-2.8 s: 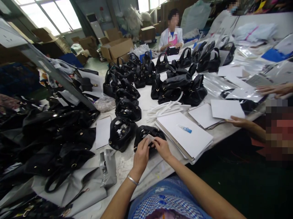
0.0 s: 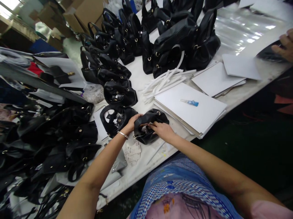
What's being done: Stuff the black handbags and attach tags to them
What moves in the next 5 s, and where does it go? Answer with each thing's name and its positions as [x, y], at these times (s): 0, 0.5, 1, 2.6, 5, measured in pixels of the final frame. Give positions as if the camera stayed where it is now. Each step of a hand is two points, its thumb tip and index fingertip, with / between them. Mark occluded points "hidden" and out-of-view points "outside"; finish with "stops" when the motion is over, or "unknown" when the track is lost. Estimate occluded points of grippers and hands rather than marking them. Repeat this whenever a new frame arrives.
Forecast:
small black handbag: [151, 126] [152, 126] [153, 126] [151, 130] [153, 135]
right hand: [153, 132]/[148, 124] [153, 131]/[150, 127] [153, 128]/[150, 127] [154, 131]/[151, 128] [163, 122]/[162, 116]

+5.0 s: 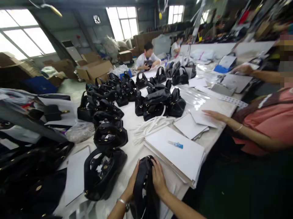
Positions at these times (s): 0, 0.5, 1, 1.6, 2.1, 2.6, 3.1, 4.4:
small black handbag: [145, 187] [148, 196] [150, 196] [152, 197] [151, 195] [152, 191] [152, 186] [143, 187]
white foam strip: hidden hidden hidden [170, 177] [159, 184] [143, 166] [139, 167] hidden
right hand: [155, 169]/[153, 160] [160, 140]/[156, 136] [159, 124]/[159, 122] [196, 184]/[192, 184] [174, 208]/[169, 202] [147, 178]/[144, 179] [147, 179]/[143, 182] [163, 175]/[157, 177]

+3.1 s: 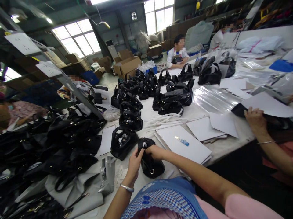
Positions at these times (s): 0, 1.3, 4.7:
small black handbag: [151, 158] [144, 155] [158, 87]
left hand: [145, 150]/[145, 145] [137, 149]/[135, 145] unknown
right hand: [149, 154]/[146, 155] [160, 154]/[156, 154] [156, 87]/[157, 88]

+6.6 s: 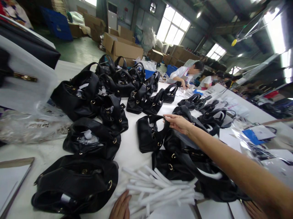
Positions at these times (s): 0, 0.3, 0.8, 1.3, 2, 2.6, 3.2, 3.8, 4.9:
small black handbag: [151, 133] [153, 133] [158, 134] [166, 136] [229, 178] hidden hidden hidden hidden
left hand: [126, 204]/[131, 195] [126, 206]/[131, 194] [126, 203]/[129, 195] [171, 130]/[166, 124] [229, 126]/[209, 130] unknown
right hand: [165, 117]/[163, 115] [170, 128]/[166, 120] [178, 185]/[168, 181] outside outside [178, 196]/[171, 194] outside unknown

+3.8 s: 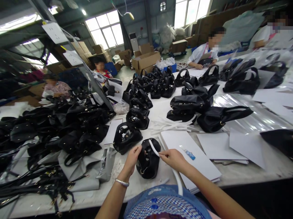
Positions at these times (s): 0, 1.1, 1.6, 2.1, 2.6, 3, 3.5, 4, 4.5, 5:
small black handbag: [148, 159] [149, 161] [149, 160] [151, 159] [153, 157] [153, 157] [154, 156] [152, 144] [161, 93] [170, 97]
white foam strip: [168, 163] [148, 163] [148, 154] [152, 165] [150, 152] hidden hidden hidden hidden hidden
left hand: [143, 146]/[145, 149] [139, 144]/[146, 147] [140, 150]/[143, 147] [150, 151]/[151, 151] [149, 156]/[150, 151] [149, 156]/[150, 152] [151, 150]/[151, 147] [146, 124]/[146, 125] [163, 80]/[161, 84] [174, 90]/[174, 89]
right hand: [161, 156]/[158, 155] [147, 153]/[151, 146] [147, 155]/[147, 153] [148, 154]/[150, 153] [149, 145]/[148, 144] [155, 160]/[150, 158] [157, 159]/[150, 157] [167, 161]/[160, 160] [284, 132]/[286, 119] [255, 124]/[256, 108]

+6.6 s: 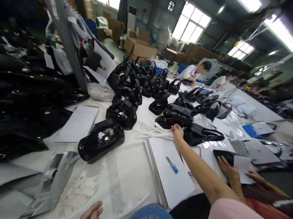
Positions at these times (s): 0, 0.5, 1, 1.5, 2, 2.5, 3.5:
small black handbag: [121, 114] [121, 114] [128, 114] [146, 161] [131, 187] [123, 194] [124, 193]
right hand: [171, 123]/[172, 122] [140, 118]/[142, 112] [132, 103]/[135, 101] [157, 156]/[160, 148] [145, 188]/[136, 181] [138, 217]/[131, 202] outside

